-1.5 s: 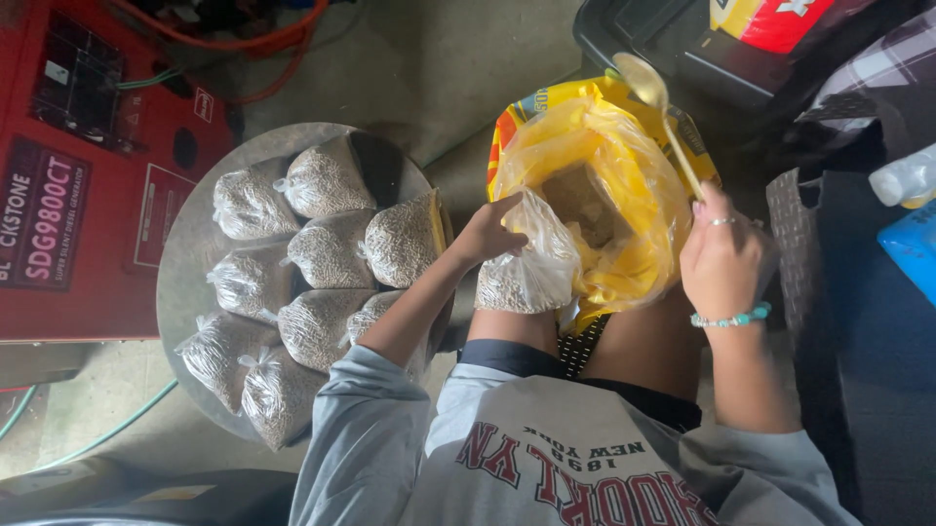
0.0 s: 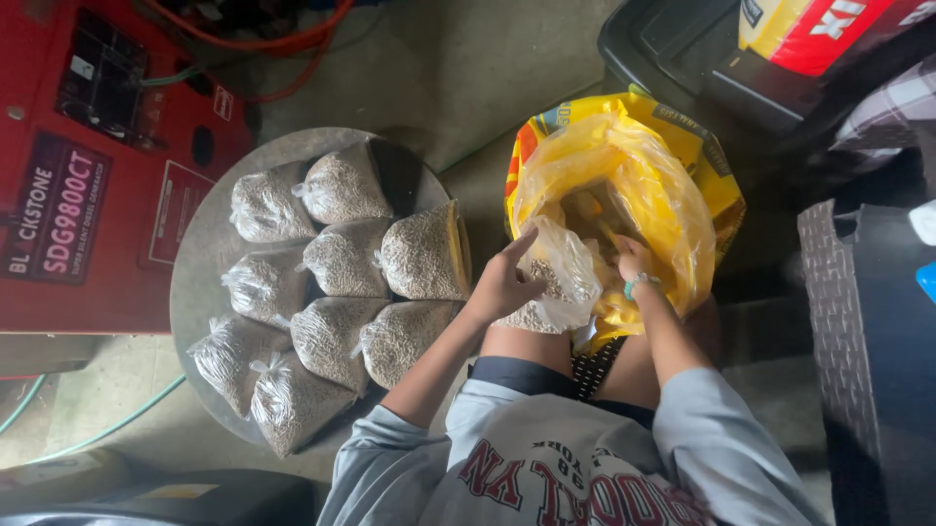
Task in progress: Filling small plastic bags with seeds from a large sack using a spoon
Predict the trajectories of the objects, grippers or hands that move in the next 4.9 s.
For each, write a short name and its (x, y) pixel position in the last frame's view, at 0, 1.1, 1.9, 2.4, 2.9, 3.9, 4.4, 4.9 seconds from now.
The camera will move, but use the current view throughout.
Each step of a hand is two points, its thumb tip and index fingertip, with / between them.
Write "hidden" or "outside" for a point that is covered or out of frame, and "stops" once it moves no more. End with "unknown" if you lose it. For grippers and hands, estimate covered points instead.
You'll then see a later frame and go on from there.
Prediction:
gold metal spoon: (604, 229) (644, 247) (639, 227) (624, 231) (627, 231) (634, 231) (616, 254) (639, 231)
left hand: (543, 286)/(539, 233) (564, 268)/(558, 215) (560, 265)/(552, 213) (539, 271)/(538, 220) (535, 271)/(532, 222) (545, 266)/(537, 217) (551, 261)/(543, 211) (543, 267)/(541, 217)
right hand: (619, 241)/(616, 241) (672, 289)/(660, 277) (682, 292)/(669, 258) (635, 246)/(631, 240) (620, 248)/(613, 240) (662, 263)/(653, 253) (676, 303)/(657, 274) (667, 245)/(659, 242)

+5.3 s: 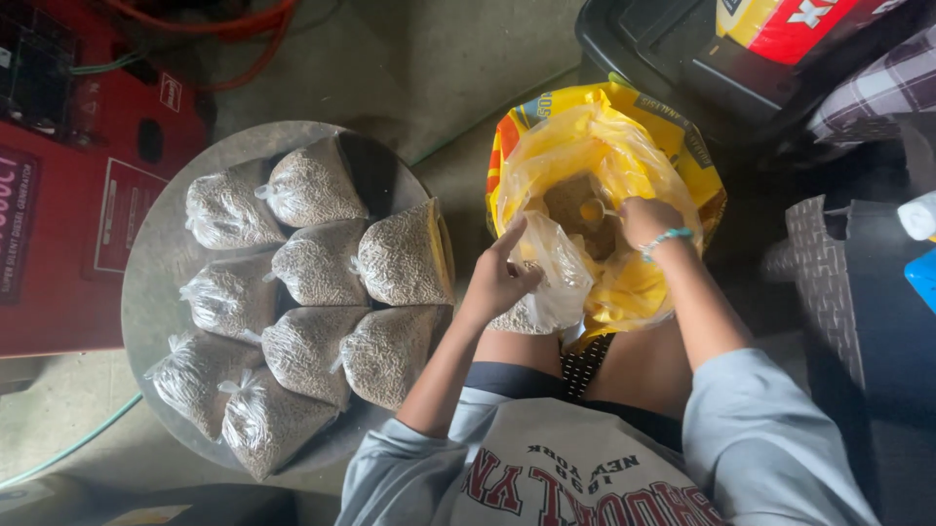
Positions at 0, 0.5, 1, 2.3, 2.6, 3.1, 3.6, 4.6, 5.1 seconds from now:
gold metal spoon: (605, 212) (599, 220) (594, 225) (609, 269) (602, 270) (611, 209) (609, 223) (605, 247) (619, 252)
left hand: (535, 272)/(521, 218) (533, 282)/(517, 227) (534, 275)/(525, 220) (545, 266)/(530, 214) (546, 269)/(529, 217) (542, 280)/(533, 222) (536, 294)/(522, 240) (551, 261)/(543, 205) (543, 261)/(529, 209)
right hand: (625, 214)/(625, 219) (589, 193)/(598, 211) (611, 236)/(606, 232) (660, 305)/(641, 287) (660, 317)/(640, 288) (630, 223)/(625, 220) (595, 198)/(601, 212) (635, 265)/(624, 261) (669, 292)/(651, 276)

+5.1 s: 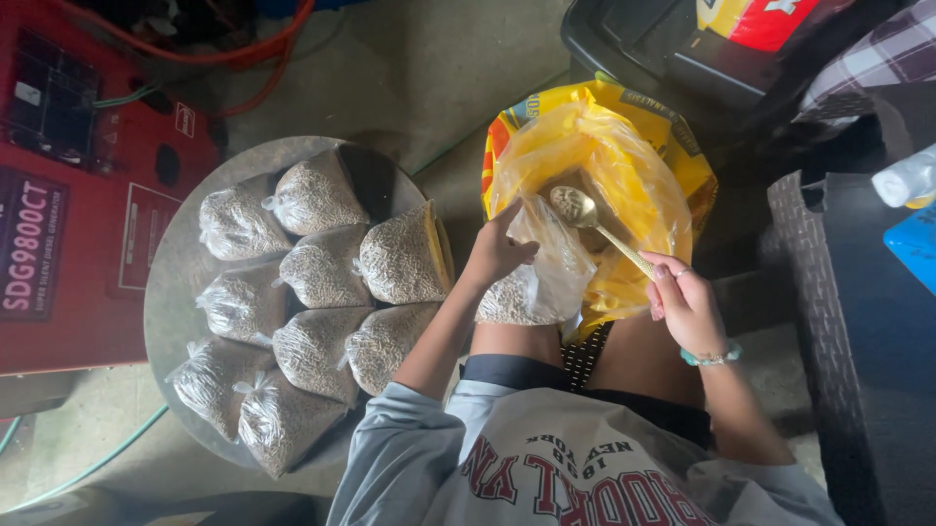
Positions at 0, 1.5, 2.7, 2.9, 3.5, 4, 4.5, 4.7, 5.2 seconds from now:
gold metal spoon: (607, 234) (591, 211) (573, 264) (570, 253) (579, 230) (584, 218) (608, 226) (595, 251) (611, 198)
left hand: (534, 245)/(519, 198) (519, 267)/(506, 217) (514, 269)/(494, 222) (514, 275)/(493, 229) (526, 282)/(513, 230) (538, 262)/(520, 211) (536, 258)/(519, 211) (535, 259)/(518, 212) (519, 275)/(503, 225)
right hand: (658, 269)/(639, 256) (619, 227)/(610, 226) (634, 299)/(611, 283) (636, 289)/(607, 263) (597, 221)/(595, 220) (613, 234)/(604, 231) (663, 259)/(644, 246) (659, 286)/(638, 268) (662, 253)/(642, 218)

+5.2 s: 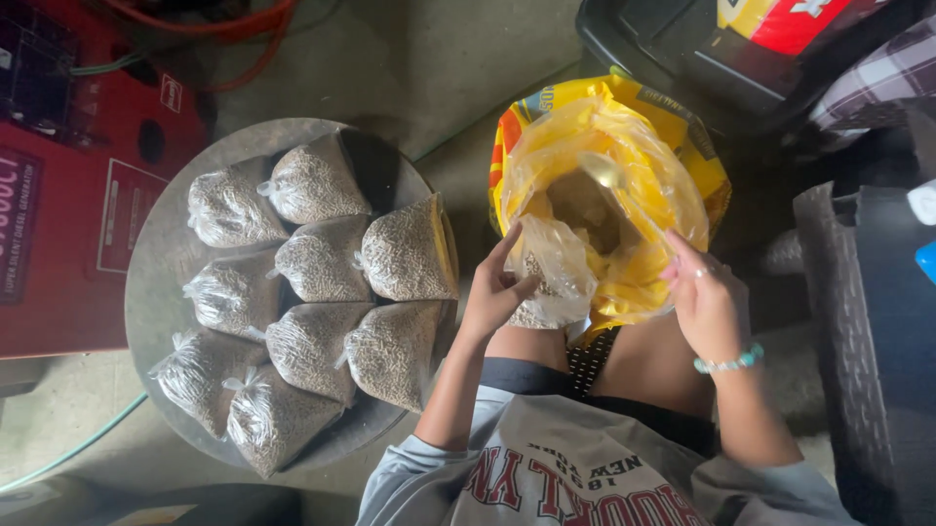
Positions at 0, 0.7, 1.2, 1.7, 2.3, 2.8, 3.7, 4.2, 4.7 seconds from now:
gold metal spoon: (633, 206) (589, 216) (599, 227) (614, 238) (592, 269) (672, 202) (596, 217) (601, 232) (623, 238)
left hand: (533, 281)/(517, 228) (516, 304)/(501, 251) (536, 289)/(521, 234) (536, 280)/(519, 225) (538, 271)/(521, 218) (529, 284)/(509, 230) (523, 295)/(506, 243) (549, 276)/(537, 218) (549, 274)/(532, 221)
right hand: (684, 266)/(666, 229) (599, 223)/(595, 217) (621, 243)/(615, 239) (647, 265)/(638, 256) (649, 321)/(631, 290) (693, 274)/(695, 241) (605, 237)/(602, 225) (623, 249)/(618, 244) (661, 280)/(652, 263)

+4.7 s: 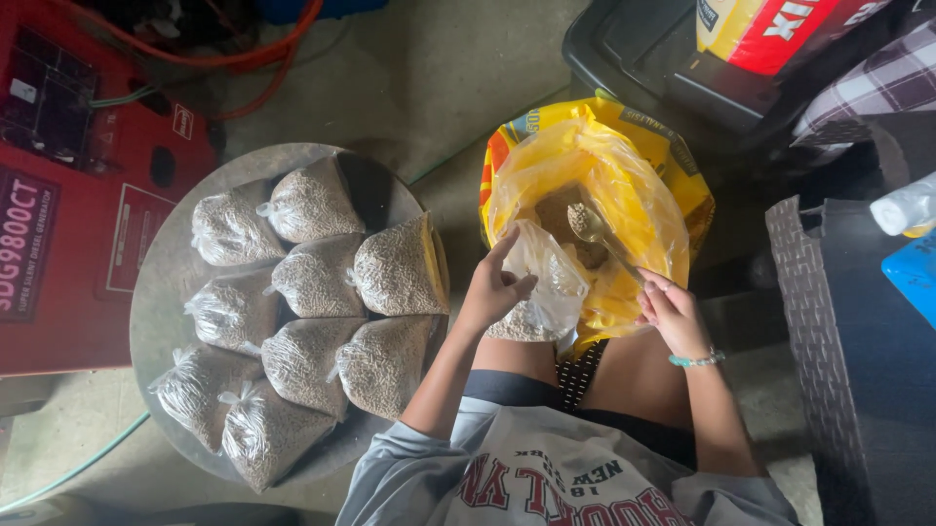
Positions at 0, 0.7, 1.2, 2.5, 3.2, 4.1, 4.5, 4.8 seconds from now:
gold metal spoon: (611, 245) (599, 238) (590, 227) (609, 238) (586, 267) (585, 261) stops
left hand: (534, 280)/(517, 230) (525, 282)/(508, 229) (516, 305)/(500, 249) (529, 281)/(515, 228) (537, 270)/(517, 216) (517, 310)/(502, 255) (516, 311)/(502, 256) (522, 306)/(509, 250)
right hand: (649, 286)/(640, 269) (663, 309)/(640, 273) (611, 246)/(605, 234) (644, 269)/(633, 259) (648, 319)/(624, 284) (610, 243)/(604, 231) (600, 263)/(590, 259) (603, 260)/(598, 257)

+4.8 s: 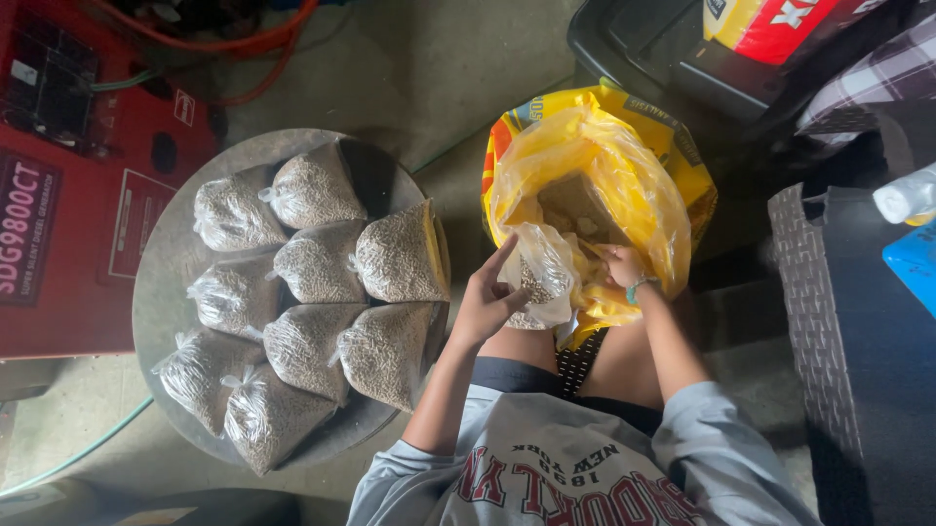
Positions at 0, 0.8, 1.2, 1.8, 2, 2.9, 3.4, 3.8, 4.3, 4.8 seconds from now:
gold metal spoon: (589, 248) (606, 228) (617, 220) (618, 201) (611, 214) (587, 230) (604, 232) (600, 241) (593, 239) (596, 230)
left hand: (523, 294)/(511, 238) (531, 280)/(521, 221) (529, 278)/(517, 221) (526, 271)/(509, 219) (527, 277)/(510, 224) (529, 290)/(512, 235) (524, 282)/(506, 229) (525, 274)/(508, 222) (525, 275)/(507, 225) (527, 293)/(506, 239)
right hand: (605, 252)/(599, 248) (635, 256)/(628, 247) (649, 249)/(639, 237) (674, 259)/(653, 220) (646, 252)/(632, 224) (613, 243)/(608, 240) (639, 257)/(630, 246) (653, 282)/(635, 264) (654, 302)/(634, 269) (624, 265)/(617, 252)

